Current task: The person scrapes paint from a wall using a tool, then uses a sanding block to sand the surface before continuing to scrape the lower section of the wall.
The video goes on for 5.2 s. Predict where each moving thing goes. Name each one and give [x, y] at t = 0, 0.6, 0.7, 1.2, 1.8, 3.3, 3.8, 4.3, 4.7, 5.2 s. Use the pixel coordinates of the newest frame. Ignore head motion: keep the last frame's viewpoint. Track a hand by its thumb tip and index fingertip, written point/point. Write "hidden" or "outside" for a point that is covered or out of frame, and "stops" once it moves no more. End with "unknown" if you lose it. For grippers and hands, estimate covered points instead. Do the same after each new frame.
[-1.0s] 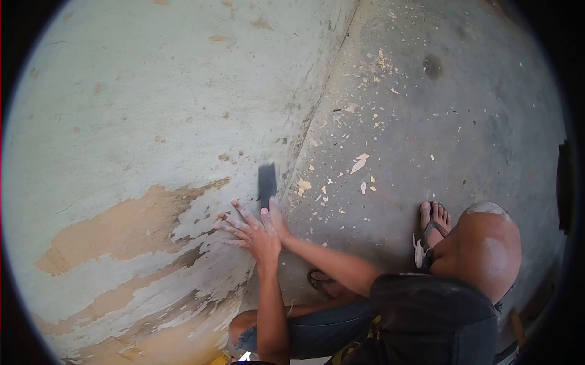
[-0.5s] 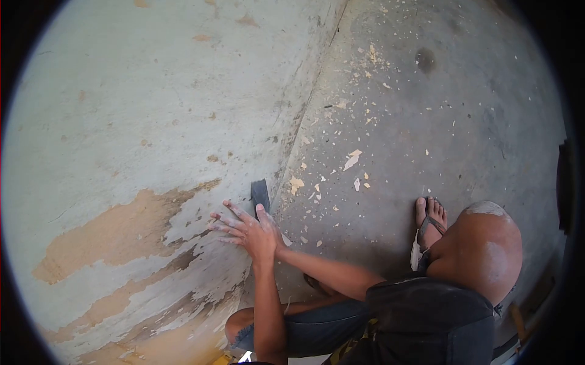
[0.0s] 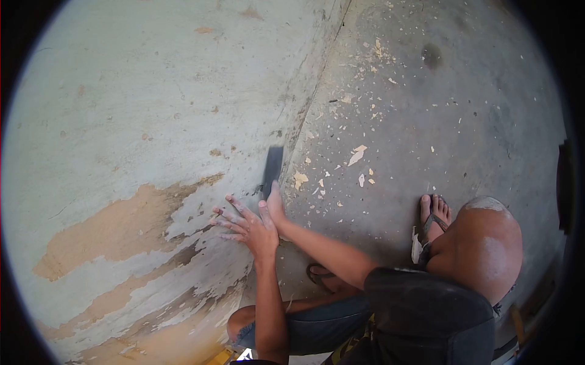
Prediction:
dark gray sanding block: [272, 171] [265, 185] [264, 194] [276, 176] [282, 166] [287, 136] [265, 189] [256, 205] [257, 218] [266, 177]
right hand: [276, 182]/[270, 189] [276, 171]/[267, 177] [277, 174]/[269, 179] [273, 188]/[265, 198] [287, 176]/[278, 185] [291, 155]/[283, 159] [270, 193]/[266, 197] [264, 210]/[260, 212] [263, 226]/[261, 227] [263, 200]/[253, 206]

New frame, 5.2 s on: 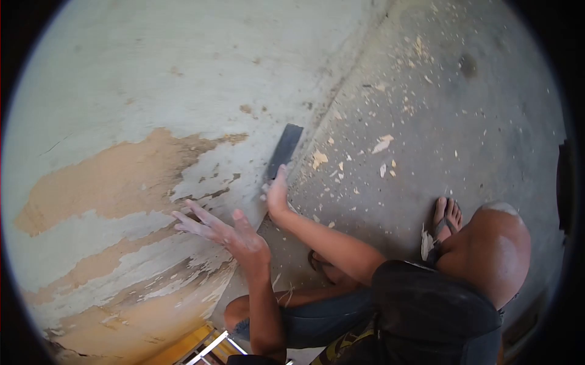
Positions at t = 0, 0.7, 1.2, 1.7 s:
dark gray sanding block: [285, 151] [274, 157] [293, 131] [283, 158]
left hand: [236, 210]/[186, 202] [214, 220]/[208, 196] [183, 232]/[161, 215] [242, 194]/[223, 179]
right hand: [279, 174]/[266, 179] [273, 168]/[258, 180] [289, 151]/[274, 160] [286, 172]/[274, 173]

